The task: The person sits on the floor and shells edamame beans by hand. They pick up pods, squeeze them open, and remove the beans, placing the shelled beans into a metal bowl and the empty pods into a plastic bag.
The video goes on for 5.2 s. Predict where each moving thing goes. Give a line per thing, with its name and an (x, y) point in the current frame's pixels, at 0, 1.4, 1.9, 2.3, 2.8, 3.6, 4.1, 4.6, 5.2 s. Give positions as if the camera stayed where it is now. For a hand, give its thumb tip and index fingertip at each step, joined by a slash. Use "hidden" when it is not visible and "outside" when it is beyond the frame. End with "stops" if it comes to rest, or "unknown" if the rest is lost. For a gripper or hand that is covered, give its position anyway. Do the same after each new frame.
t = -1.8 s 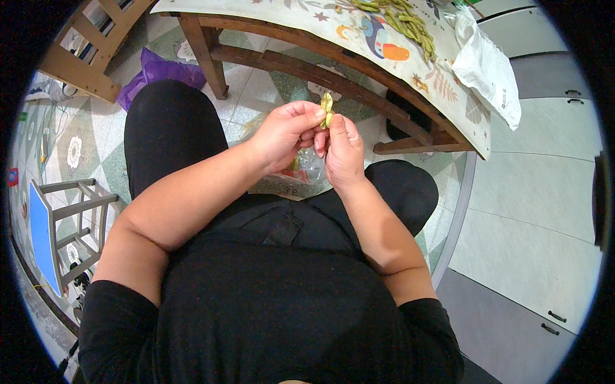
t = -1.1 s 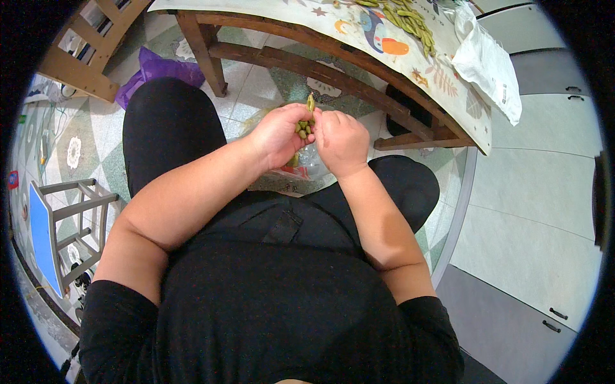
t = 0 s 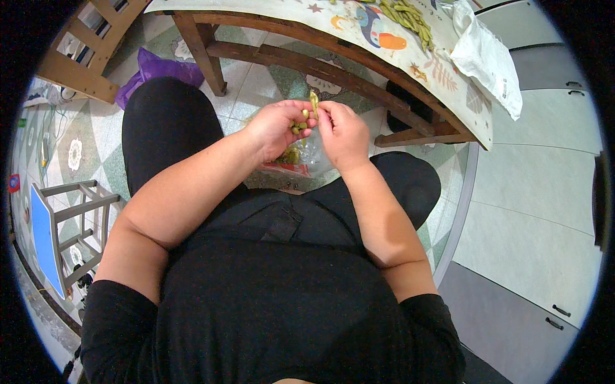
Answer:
green edamame pod: hidden (348, 39) (318, 100) (320, 113) (319, 110) (319, 101) (318, 101) (310, 113) hidden
handful of shelled beans: (299, 125) hidden hidden hidden (305, 125) (305, 127) (304, 124) (259, 90) (246, 96)
left hand: (306, 111)/(312, 109) (307, 81)/(319, 83) (318, 96)/(324, 100) (317, 96)/(327, 101) (310, 100)/(327, 102) (316, 103)/(317, 107) (311, 107)/(318, 104) (262, 69)/(269, 77) (250, 73)/(253, 84)
right hand: (322, 112)/(323, 108) (359, 49)/(356, 46) (325, 109)/(316, 109) (328, 105)/(318, 115) (323, 107)/(317, 112) (326, 104)/(319, 108) (318, 109)/(319, 105) (314, 119)/(315, 117) (294, 167)/(295, 168)

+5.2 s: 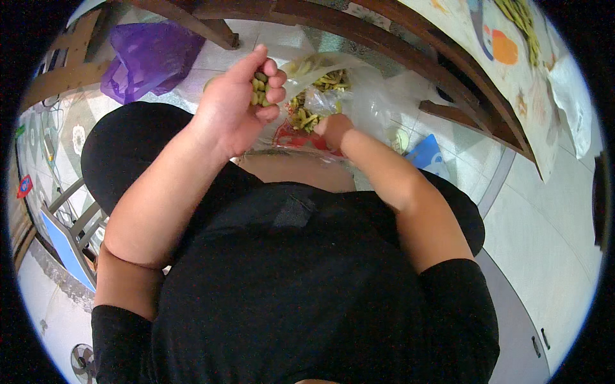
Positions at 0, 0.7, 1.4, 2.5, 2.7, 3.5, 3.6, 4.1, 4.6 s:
handful of shelled beans: (259, 90) (277, 91) (289, 79) hidden hidden hidden hidden hidden hidden
pile of edamame pods: (520, 21) (520, 21) (520, 21) (520, 21) (520, 21) (520, 21) (523, 10) (511, 4) outside
left hand: (263, 50)/(269, 71) (274, 56)/(289, 72) (274, 48)/(312, 49) unknown
right hand: (327, 134)/(327, 133) (322, 141)/(324, 143) (323, 110)/(323, 112) (407, 118)/(404, 101) (404, 124)/(402, 107) (379, 138)/(376, 127) (385, 138)/(383, 127) (376, 126)/(375, 120) (449, 112)/(460, 88)

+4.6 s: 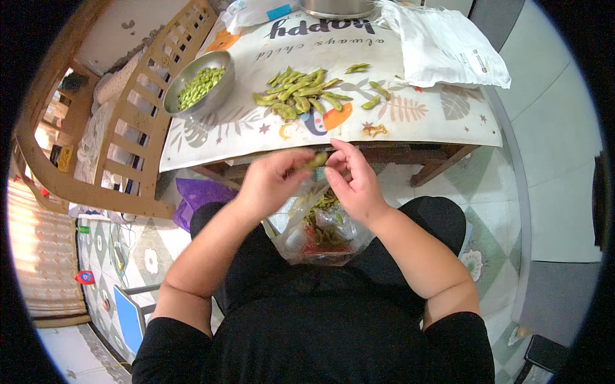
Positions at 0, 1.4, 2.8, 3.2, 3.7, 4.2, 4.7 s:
green edamame pod: (316, 161) (309, 221) hidden hidden hidden hidden hidden
green edamame pod: (371, 103) (371, 103) (372, 102) (330, 152) (313, 215) (313, 217) (311, 224)
left hand: (304, 171)/(305, 157) (303, 215)/(306, 214) (301, 202)/(305, 218) (304, 209)/(311, 209) (307, 211)/(311, 205) (307, 211)/(310, 211) (305, 213)/(308, 215)
right hand: (326, 175)/(324, 159) (311, 216)/(310, 223) (380, 99)/(378, 94) (335, 156)/(333, 157) (313, 213)/(312, 220) stops

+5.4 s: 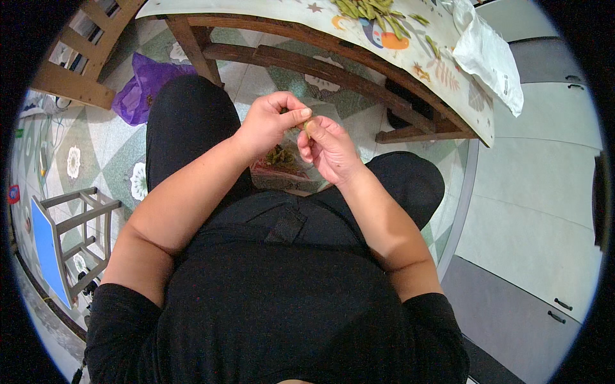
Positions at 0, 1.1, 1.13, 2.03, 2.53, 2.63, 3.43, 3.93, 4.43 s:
left hand: (308, 114)/(305, 116) (305, 115)/(309, 117) (306, 116)/(311, 117) (303, 120)/(304, 122) (299, 114)/(307, 120) (296, 108)/(305, 115) (301, 123)/(306, 125) (301, 123)/(307, 120) (292, 112)/(299, 119)
right hand: (312, 122)/(311, 130) (313, 121)/(312, 132) (313, 120)/(313, 132) (306, 122)/(309, 130) (307, 123)/(309, 132) (307, 124)/(309, 131) (307, 125)/(307, 125) (313, 119)/(312, 118) (401, 82)/(401, 86)

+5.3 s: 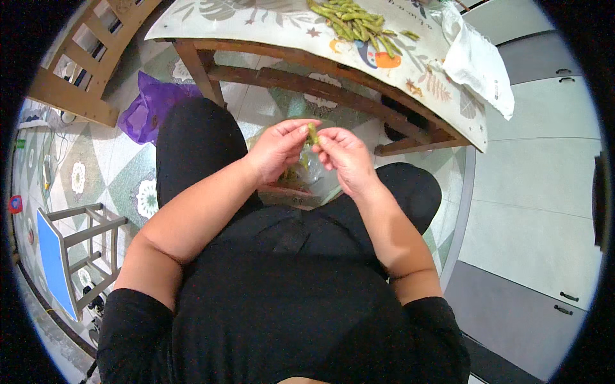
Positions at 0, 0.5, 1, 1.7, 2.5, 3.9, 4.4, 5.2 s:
green edamame pod: (312, 134) (309, 148) (313, 147) (309, 139) (307, 132) (313, 137) stops
left hand: (305, 127)/(313, 132) (307, 138)/(313, 143) (304, 133)/(313, 137) (292, 123)/(298, 131) (301, 137)/(301, 142) (307, 138)/(307, 146) (304, 139)/(309, 139) (301, 143)/(302, 141)
right hand: (324, 137)/(317, 136) (308, 152)/(302, 159) (313, 145)/(305, 155) (315, 138)/(308, 145) (314, 139)/(311, 150) (311, 145)/(299, 157) (310, 144)/(305, 155) (305, 149)/(300, 157)

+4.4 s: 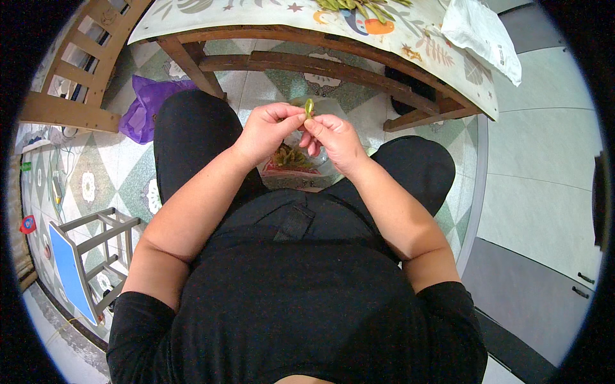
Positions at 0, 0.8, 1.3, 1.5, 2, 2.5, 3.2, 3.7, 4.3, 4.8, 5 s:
green edamame pod: (308, 110) (306, 113) (303, 113) (306, 117) (309, 121) (309, 124) hidden hidden hidden hidden hidden
green edamame pod: (402, 1) (402, 1) (402, 1) (402, 1) (402, 1) (402, 1) (400, 1) (390, 17) (306, 126) stops
left hand: (301, 117)/(306, 117) (299, 121)/(301, 120) (300, 115)/(301, 121) (299, 114)/(300, 121) (302, 120)/(306, 124) (287, 108)/(293, 119) (295, 114)/(305, 109) (298, 106)/(309, 106) (303, 122)/(305, 123) (298, 113)/(296, 122) (293, 110)/(293, 117)
right hand: (308, 122)/(304, 133) (304, 127)/(300, 137) (311, 120)/(302, 133) (311, 122)/(305, 136) (308, 128)/(316, 133) (315, 134)/(331, 141) (407, 5)/(405, 3) (391, 34)/(388, 34) (312, 130)/(307, 136) (309, 121)/(302, 134) (312, 118)/(305, 131)

